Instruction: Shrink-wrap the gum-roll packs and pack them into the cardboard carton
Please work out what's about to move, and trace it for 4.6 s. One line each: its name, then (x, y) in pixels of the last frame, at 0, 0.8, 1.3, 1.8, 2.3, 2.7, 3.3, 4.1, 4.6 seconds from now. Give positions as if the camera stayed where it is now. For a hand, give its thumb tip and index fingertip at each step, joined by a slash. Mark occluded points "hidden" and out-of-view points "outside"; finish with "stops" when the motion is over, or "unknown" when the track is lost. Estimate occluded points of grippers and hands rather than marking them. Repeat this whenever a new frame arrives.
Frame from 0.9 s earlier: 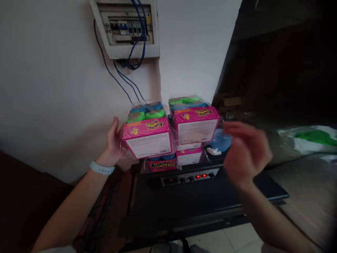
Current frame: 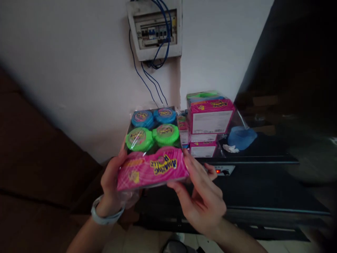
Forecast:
pink gum-roll pack in clear film (green rolls in middle row): (153, 149) outside (333, 209) (328, 201) outside outside (336, 203) (331, 197) outside
right hand: (173, 178)/(185, 158) outside outside outside (315, 186)/(306, 177) (314, 184)/(306, 180) (315, 184)/(306, 176) outside/(335, 196) outside

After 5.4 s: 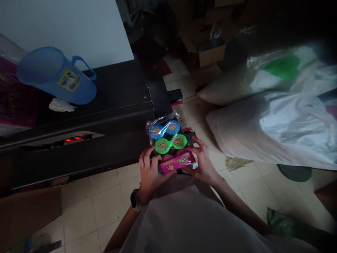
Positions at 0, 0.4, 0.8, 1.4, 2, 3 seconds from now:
pink gum-roll pack in clear film (green rolls in middle row): (170, 145) (169, 145) (170, 146) (169, 143) (169, 143) (212, 105)
left hand: (173, 168)/(161, 158) (173, 169)/(164, 160) (172, 169)/(163, 161) (166, 172)/(149, 149) (165, 141)/(155, 133) (214, 104)/(209, 101)
right hand: (182, 163)/(185, 148) (185, 164)/(186, 151) (186, 162)/(189, 151) (188, 168)/(192, 143) (181, 137)/(177, 130) (223, 100)/(216, 103)

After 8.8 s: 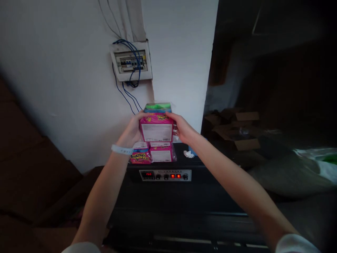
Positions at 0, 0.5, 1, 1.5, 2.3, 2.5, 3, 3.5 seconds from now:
pink gum-roll pack in clear film (blue rolls in middle row): (157, 123) (229, 196) (259, 209) (258, 195) (258, 194) (259, 194) (255, 197) (258, 196)
left hand: (152, 114)/(155, 111) (235, 235)/(200, 179) (274, 241)/(233, 199) (252, 203)/(240, 189) (247, 202)/(240, 194) (270, 214)/(254, 197) (285, 230)/(261, 207) (283, 235)/(248, 197)
right hand: (164, 112)/(163, 116) (256, 218)/(244, 184) (283, 223)/(269, 203) (264, 195)/(260, 187) (270, 195)/(266, 190) (291, 216)/(279, 202) (285, 222)/(272, 207) (292, 229)/(274, 203)

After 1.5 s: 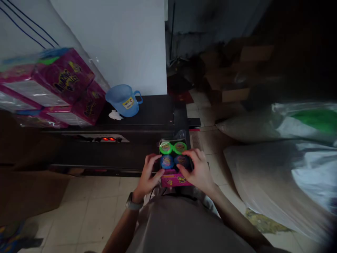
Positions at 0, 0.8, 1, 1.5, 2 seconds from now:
left hand: (164, 171)/(162, 156) (164, 167)/(161, 160) (174, 180)/(169, 165) (184, 188)/(176, 171) (176, 194)/(163, 165)
right hand: (180, 164)/(183, 155) (184, 164)/(184, 159) (190, 183)/(187, 172) (188, 183)/(183, 172) (188, 189)/(185, 171)

